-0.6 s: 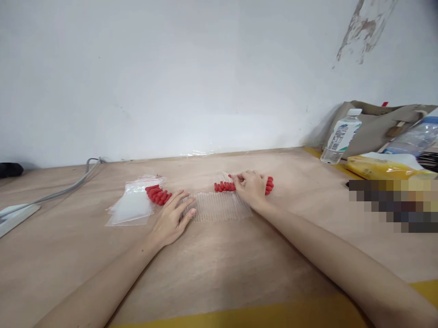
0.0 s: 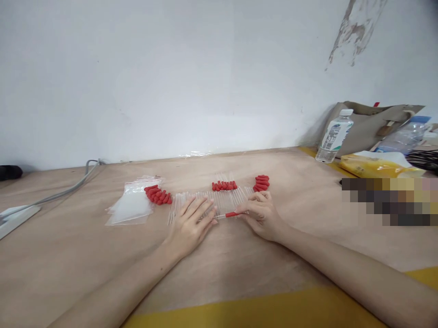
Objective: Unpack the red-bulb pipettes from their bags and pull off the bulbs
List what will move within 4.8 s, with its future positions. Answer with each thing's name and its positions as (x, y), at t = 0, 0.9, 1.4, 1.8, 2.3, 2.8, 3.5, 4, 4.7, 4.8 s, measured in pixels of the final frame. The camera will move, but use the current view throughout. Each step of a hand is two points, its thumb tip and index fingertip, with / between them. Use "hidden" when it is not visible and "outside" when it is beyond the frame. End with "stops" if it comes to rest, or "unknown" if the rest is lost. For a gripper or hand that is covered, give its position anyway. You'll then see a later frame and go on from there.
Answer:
red rubber pipette bulb: (231, 215) (228, 230) (229, 235) (254, 202) (279, 171) (289, 170) (265, 171) (265, 175) stops
clear glass pipette tube: (218, 217) (219, 230) (220, 235) (219, 238) (181, 189) (185, 197) hidden hidden hidden hidden
left hand: (213, 219)/(217, 210) (218, 232)/(220, 230) (217, 239)/(222, 236) (215, 241)/(220, 238) (179, 199)/(185, 191) (185, 202)/(189, 199) (196, 218)/(200, 203) (195, 216)/(198, 201) (192, 213)/(197, 198) (192, 213)/(196, 198)
right hand: (242, 212)/(238, 213) (229, 234)/(226, 229) (232, 237)/(228, 233) (237, 238)/(229, 237) (279, 175)/(276, 172) (287, 173)/(288, 170) (268, 168)/(271, 169) (268, 171)/(267, 172) (269, 165)/(264, 171) (269, 165)/(264, 171)

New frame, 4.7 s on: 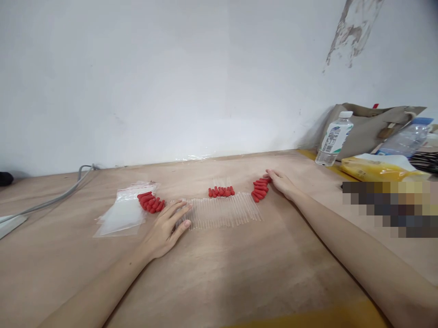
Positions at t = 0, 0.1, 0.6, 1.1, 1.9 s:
glass pipette with red bulb: hidden hidden hidden (230, 189) (218, 224)
right hand: (268, 170)/(263, 176) (268, 170)/(263, 176) (245, 177)/(247, 179) (225, 192)/(231, 197) (235, 229)/(232, 229)

